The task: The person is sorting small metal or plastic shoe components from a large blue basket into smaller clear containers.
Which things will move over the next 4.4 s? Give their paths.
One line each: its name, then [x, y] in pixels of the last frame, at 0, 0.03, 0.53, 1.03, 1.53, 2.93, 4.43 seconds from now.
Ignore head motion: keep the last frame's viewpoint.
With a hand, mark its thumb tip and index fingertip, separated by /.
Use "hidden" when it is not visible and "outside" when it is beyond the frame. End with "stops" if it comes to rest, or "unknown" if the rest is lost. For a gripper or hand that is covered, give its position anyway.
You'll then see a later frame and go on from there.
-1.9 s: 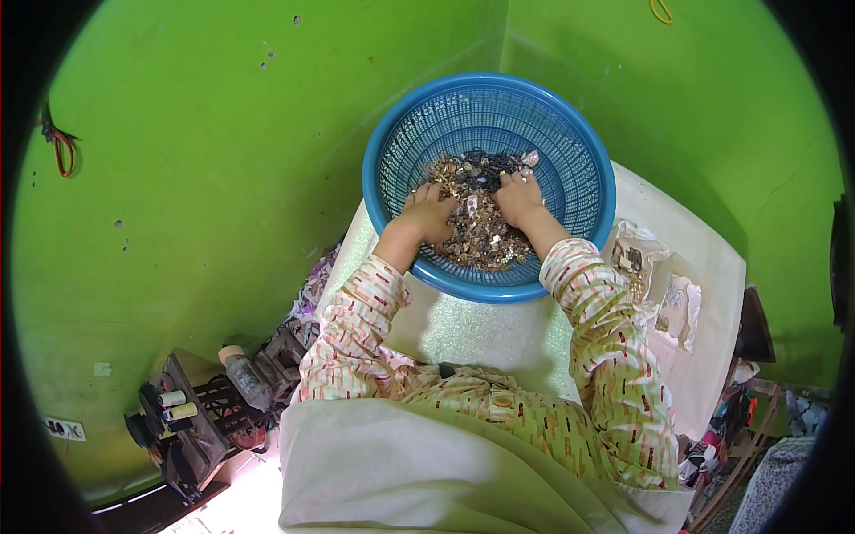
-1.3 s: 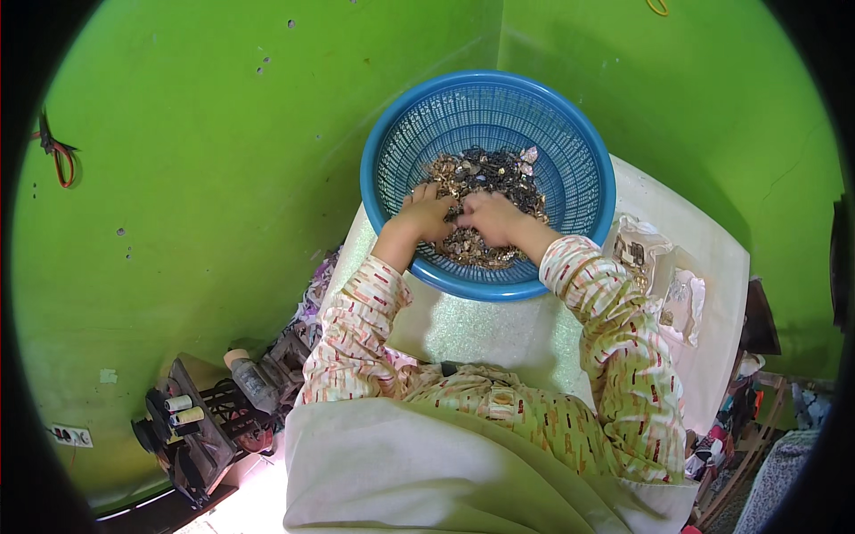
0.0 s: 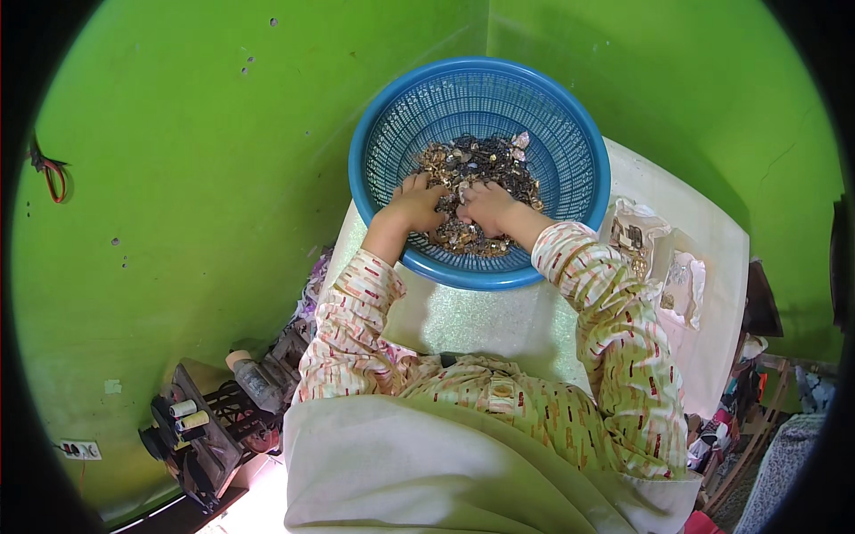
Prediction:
right hand: [485, 224]/[475, 217] [486, 227]/[476, 220] [470, 196]/[473, 190] [468, 180]/[469, 180] [477, 170]/[474, 165] [484, 162]/[477, 161] [481, 186]/[478, 192]

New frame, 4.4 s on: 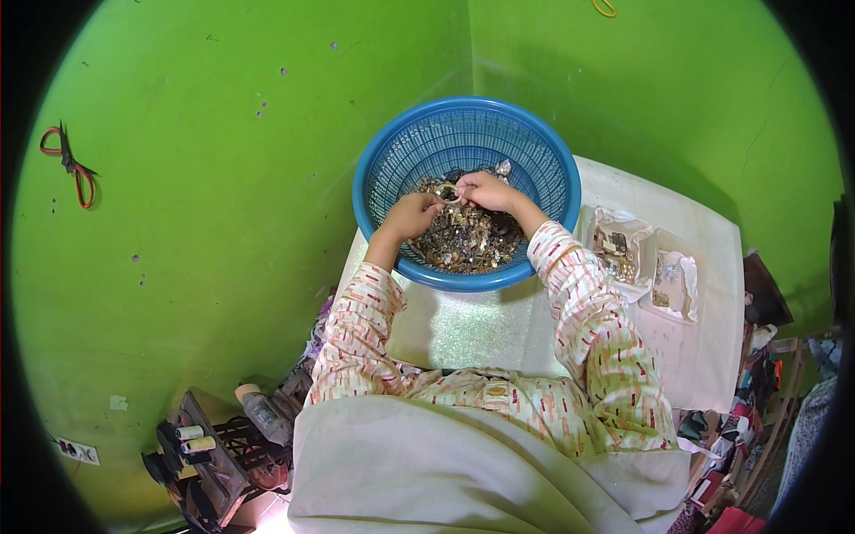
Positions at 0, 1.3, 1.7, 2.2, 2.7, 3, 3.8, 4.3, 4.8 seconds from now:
gold oval ring buckle: [449, 195] [699, 235] [708, 271] [701, 271] [689, 270] [690, 272] hidden hidden hidden
left hand: [437, 207]/[436, 206] [697, 234]/[694, 234] [706, 264]/[703, 266] [699, 255]/[696, 254] [694, 251]/[691, 250] [691, 254]/[687, 253] [680, 271]/[678, 266] [648, 258]/[652, 244] [497, 222]/[496, 212]
right hand: [456, 192]/[455, 198] [708, 239]/[700, 235] [712, 273]/[707, 272] [710, 271]/[706, 271] [698, 270]/[694, 270] [699, 273]/[695, 272] [702, 272]/[699, 268] [651, 243]/[648, 225] [505, 216]/[501, 204]

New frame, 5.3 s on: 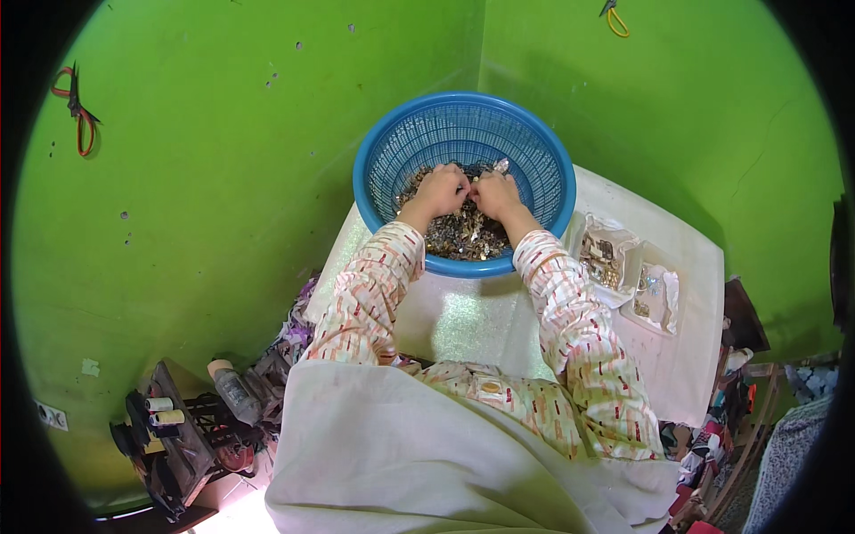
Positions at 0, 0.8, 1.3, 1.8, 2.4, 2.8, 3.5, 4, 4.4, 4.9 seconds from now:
small shiny metal buckle: hidden hidden [479, 188] [603, 172] [721, 265] [715, 291] [700, 283] [701, 285] hidden hidden
left hand: [464, 192]/[464, 190] [463, 195]/[467, 193] [471, 201]/[470, 197] [599, 170]/[598, 169] [725, 257]/[721, 250] [718, 284]/[716, 281] [699, 288]/[697, 286] [701, 292]/[697, 290] [700, 283]/[699, 282] [702, 277]/[701, 274]
right hand: [477, 195]/[476, 193] [481, 215]/[475, 215] [490, 190]/[489, 188] [607, 178]/[605, 173] [721, 274]/[719, 273] [715, 294]/[713, 293] [705, 288]/[705, 289] [703, 286]/[702, 288] [711, 289]/[710, 289] [696, 306]/[694, 306]

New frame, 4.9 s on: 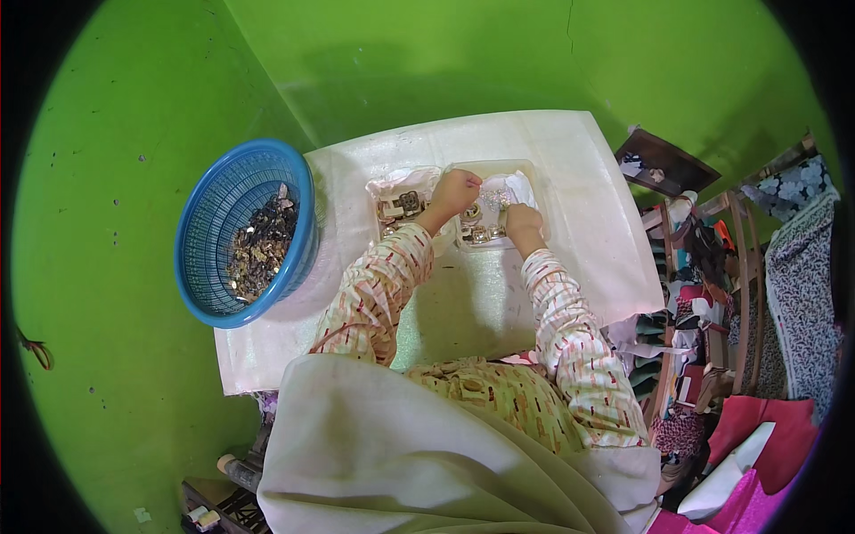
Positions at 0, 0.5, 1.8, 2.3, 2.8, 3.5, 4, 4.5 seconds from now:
left hand: [473, 189]/[477, 183] [492, 179]/[494, 178] [500, 159]/[500, 156] [495, 152]/[494, 152] [491, 152]/[492, 147] [483, 153]/[485, 150] [483, 154]/[486, 152] [484, 146]/[486, 144]
right hand: [509, 217]/[512, 217] [512, 200]/[511, 202] [518, 191]/[516, 191] [515, 189]/[513, 191] [514, 192]/[511, 193] [496, 179]/[497, 168] stops

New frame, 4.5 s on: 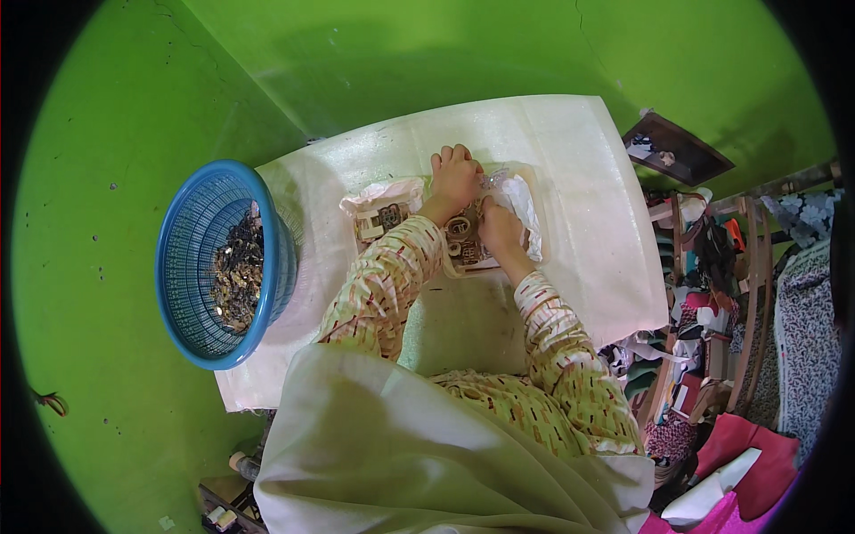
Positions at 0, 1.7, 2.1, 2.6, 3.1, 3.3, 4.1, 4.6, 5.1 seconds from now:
clear silvery shoe ornament: [489, 184] [434, 182] [358, 214] [349, 212] [352, 234] [342, 260] hidden hidden hidden
left hand: [475, 178]/[478, 176] [416, 181]/[416, 177] [345, 214]/[346, 210] [334, 215]/[332, 209] [332, 237]/[330, 235] [324, 261]/[318, 261] [178, 382]/[176, 377] [192, 362]/[197, 349] [198, 330]/[201, 326]
right hand: [483, 218]/[488, 208] [446, 185]/[451, 171] [374, 212]/[375, 205] [373, 206]/[371, 204] [375, 232]/[379, 229] [362, 260]/[372, 258] [198, 386]/[185, 373] [180, 357]/[176, 348] [177, 331]/[175, 325]

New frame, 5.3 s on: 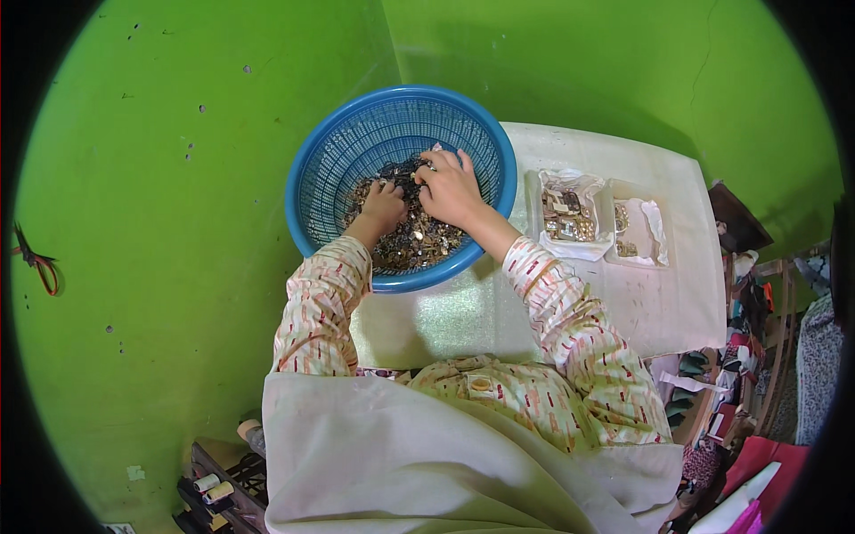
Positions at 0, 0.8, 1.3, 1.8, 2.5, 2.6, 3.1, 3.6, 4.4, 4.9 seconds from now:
gold chain-style shoe ornament: hidden [427, 184] [556, 151] [680, 187] [678, 200] stops
left hand: [399, 218]/[400, 213] [419, 193]/[419, 186] [549, 153]/[553, 147] [676, 205]/[685, 201] [683, 218]/[679, 203] [681, 217]/[676, 201] stops
right hand: [428, 187]/[424, 180] [442, 183]/[440, 178] [563, 146]/[546, 155] [677, 188]/[669, 192] [684, 202]/[681, 201] [684, 202]/[681, 200] [682, 198]/[680, 198] [681, 198]/[678, 199] [678, 199]/[679, 200] [677, 192]/[679, 200]

